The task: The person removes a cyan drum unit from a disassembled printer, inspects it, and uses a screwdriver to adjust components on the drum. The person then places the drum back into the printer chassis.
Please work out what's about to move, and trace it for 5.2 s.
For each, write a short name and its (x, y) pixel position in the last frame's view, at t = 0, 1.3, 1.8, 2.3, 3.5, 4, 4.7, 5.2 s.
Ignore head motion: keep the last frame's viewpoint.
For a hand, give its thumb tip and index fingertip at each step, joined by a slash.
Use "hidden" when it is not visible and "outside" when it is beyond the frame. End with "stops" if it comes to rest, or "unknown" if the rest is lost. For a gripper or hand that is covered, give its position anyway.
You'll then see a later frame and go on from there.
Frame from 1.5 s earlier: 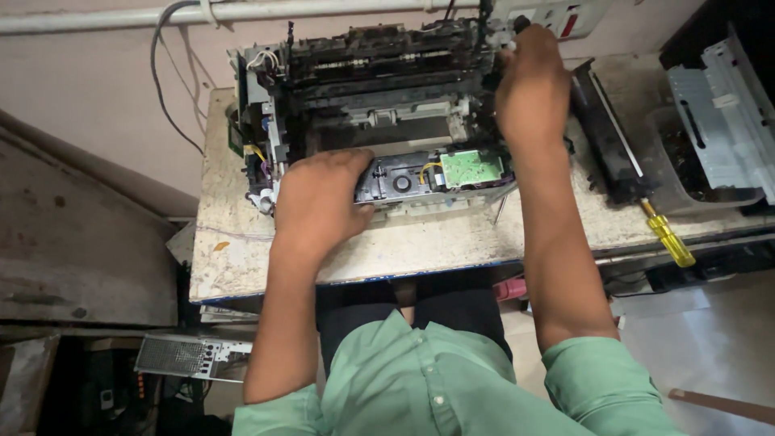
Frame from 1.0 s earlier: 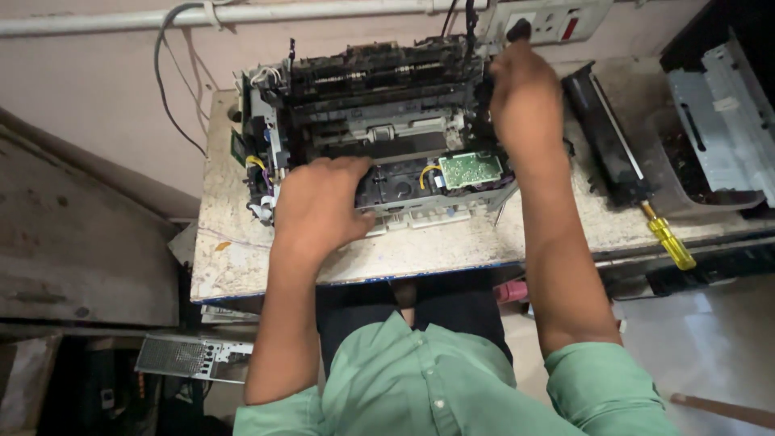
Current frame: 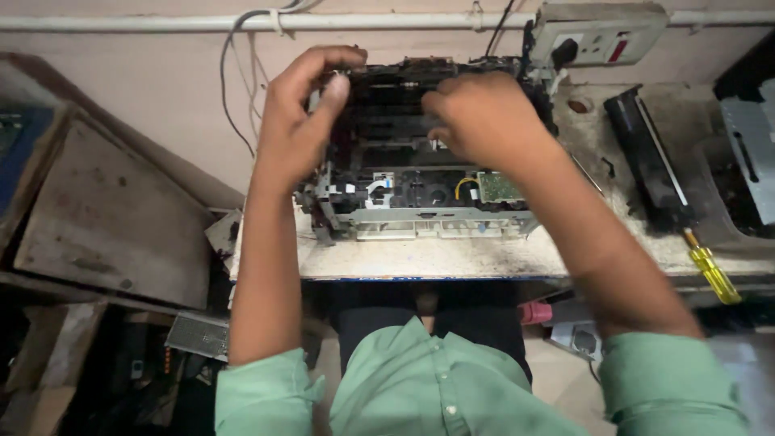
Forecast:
black cartridge with cyan drum: (409, 121) (409, 121) (409, 121) (409, 121) (409, 121) (446, 143) (427, 141) (432, 141)
right hand: (435, 137)/(441, 114) (430, 136)/(429, 113) (429, 137)/(428, 117) (432, 135)/(433, 117) (453, 140)/(457, 127) (454, 144)/(453, 120) (466, 138)/(463, 124) (461, 139)/(464, 125)

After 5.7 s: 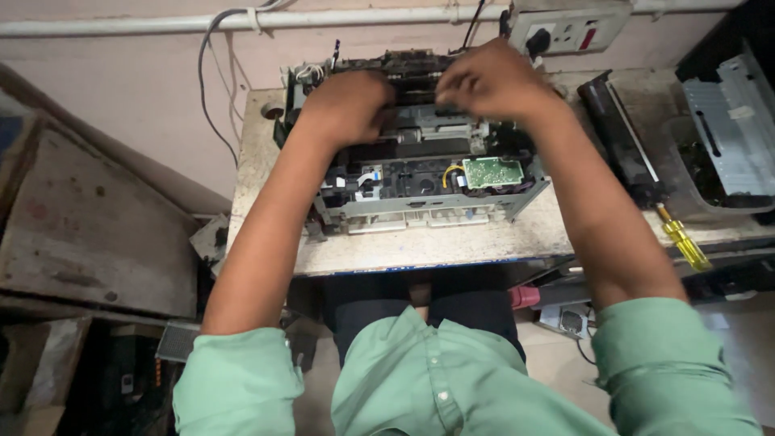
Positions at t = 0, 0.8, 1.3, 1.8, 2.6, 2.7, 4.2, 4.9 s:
black cartridge with cyan drum: (412, 110) (411, 104) (419, 102) (416, 101) (464, 94) (482, 92) (378, 171) (398, 172)
left hand: (377, 122)/(382, 109) (415, 111)/(412, 113) (409, 110)/(402, 116) (420, 110)/(414, 115) (462, 89)/(436, 80) (467, 85)/(439, 84) (365, 178)/(391, 161) (361, 182)/(416, 161)
right hand: (448, 96)/(447, 88) (517, 142)/(531, 121) (530, 144)/(529, 131) (532, 142)/(530, 132) (533, 146)/(537, 139) (532, 146)/(536, 140) (471, 215)/(457, 211) (472, 214)/(450, 227)

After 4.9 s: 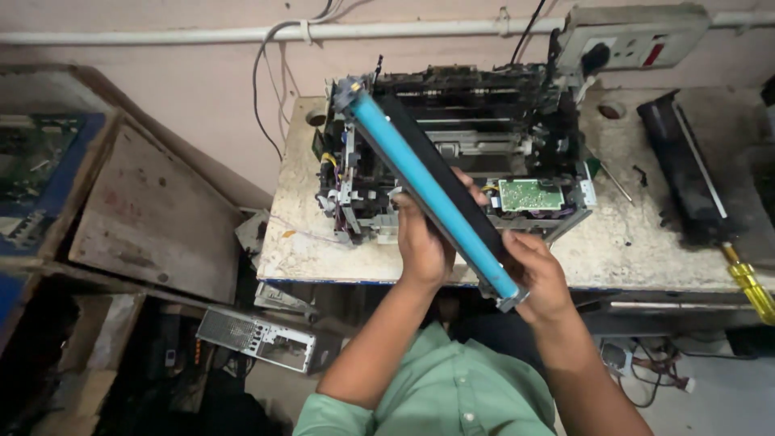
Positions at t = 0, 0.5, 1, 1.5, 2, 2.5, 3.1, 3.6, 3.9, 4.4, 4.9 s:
black cartridge with cyan drum: (434, 191) (433, 164) (458, 183) (458, 184) (443, 171) (449, 177) (458, 192) (504, 214) stops
left hand: (397, 196)/(455, 177) (415, 175)/(424, 162) (436, 191)/(447, 184) (439, 191)/(449, 184) (420, 183)/(430, 185) (428, 194)/(433, 196) (437, 203)/(442, 205) (479, 223)/(475, 214) (480, 216)/(475, 215) stops
right hand: (510, 234)/(486, 246) (526, 222)/(488, 219) (472, 240)/(486, 220) (475, 246)/(488, 224) (478, 262)/(491, 238) (476, 274)/(489, 256) (500, 248)/(513, 232) (521, 157)/(538, 146) (535, 140)/(533, 138) (534, 141)/(567, 92) (535, 147)/(558, 102)

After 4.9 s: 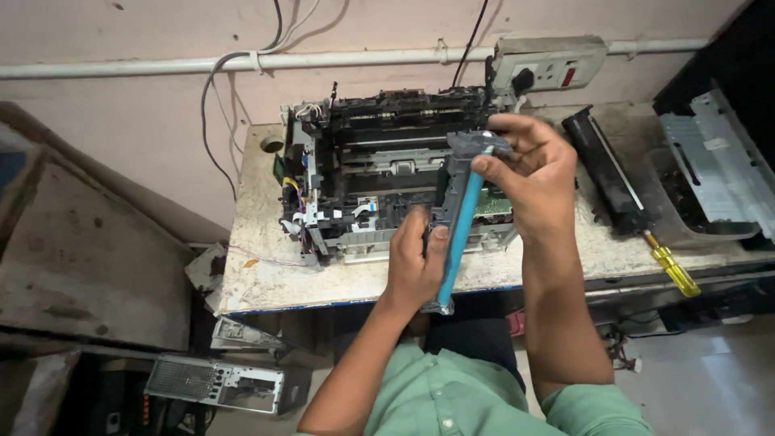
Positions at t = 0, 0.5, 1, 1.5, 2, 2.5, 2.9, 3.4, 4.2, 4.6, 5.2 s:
black cartridge with cyan drum: (459, 220) (461, 222) (466, 224) (466, 217) (445, 167) (441, 160) (441, 161) (447, 180) (441, 178) (441, 175) (435, 179)
left hand: (442, 226)/(432, 230) (446, 229)/(438, 230) (451, 229)/(441, 235) (449, 212)/(438, 221) (428, 146)/(429, 160) (429, 148)/(429, 153) (429, 151)/(419, 166) (437, 162)/(427, 179) (432, 159)/(424, 173) stops
right hand: (478, 160)/(492, 120) (486, 162)/(489, 126) (484, 166)/(500, 121) (485, 145)/(500, 112) (463, 67)/(482, 57) (433, 64)/(444, 45) (443, 92)/(458, 67) (483, 93)/(493, 97) (470, 97)/(470, 93) (473, 87)/(470, 88) (466, 92)/(466, 95)

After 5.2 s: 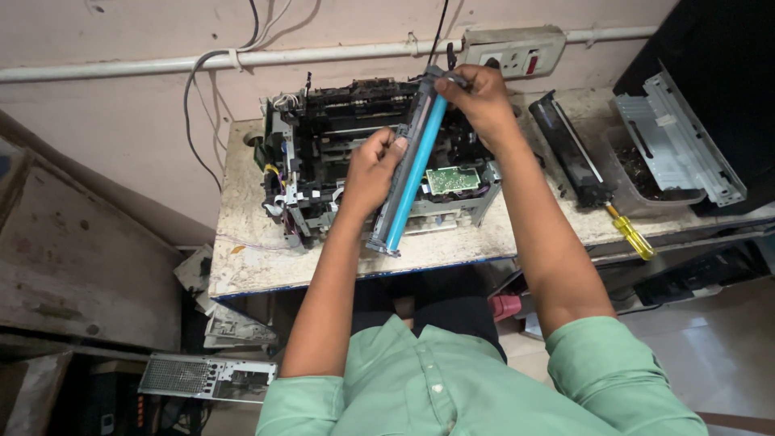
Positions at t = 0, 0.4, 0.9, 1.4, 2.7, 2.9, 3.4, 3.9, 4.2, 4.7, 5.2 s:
black cartridge with cyan drum: (409, 163) (411, 162) (411, 163) (410, 164) (410, 162) (411, 162) (414, 162) (413, 162) (417, 162) (449, 108) (389, 108)
left hand: (403, 141)/(395, 157) (401, 140)/(395, 153) (402, 135)/(398, 150) (398, 140)/(396, 155) (398, 141)/(393, 158) (399, 142)/(393, 158) (401, 144)/(395, 161) (401, 146)/(392, 162) (405, 146)/(396, 156) (444, 108)/(422, 91) (396, 115)/(394, 95)
right hand: (433, 79)/(434, 82) (427, 73)/(431, 77) (427, 72)/(431, 81) (435, 81)/(437, 93) (440, 84)/(442, 98) (441, 81)/(447, 100) (441, 83)/(449, 103) (437, 91)/(442, 102) (492, 53)/(452, 86) (494, 56)/(466, 53) (546, 52)/(480, 63)

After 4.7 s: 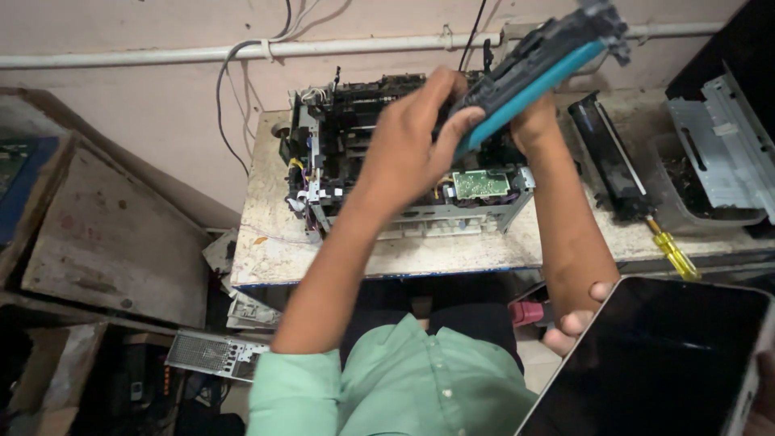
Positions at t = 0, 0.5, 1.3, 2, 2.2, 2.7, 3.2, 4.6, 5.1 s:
black cartridge with cyan drum: (484, 109) (421, 104) (416, 117) (424, 122) (425, 126) (415, 128) (417, 126) (412, 135) (412, 135)
left hand: (480, 109)/(457, 89) (427, 112)/(427, 91) (429, 122)/(437, 98) (413, 131)/(430, 102) (408, 133)/(423, 110) (408, 136)/(413, 123) (404, 143)/(411, 123) (381, 131)/(396, 113) (346, 130)/(359, 106)
right hand: (537, 51)/(506, 46) (596, 48)/(520, 58) (446, 141)/(457, 96) (466, 134)/(451, 103) (464, 137)/(457, 105) (491, 100)/(488, 64) (507, 95)/(509, 60) (479, 102)/(484, 81) (477, 104)/(476, 98)

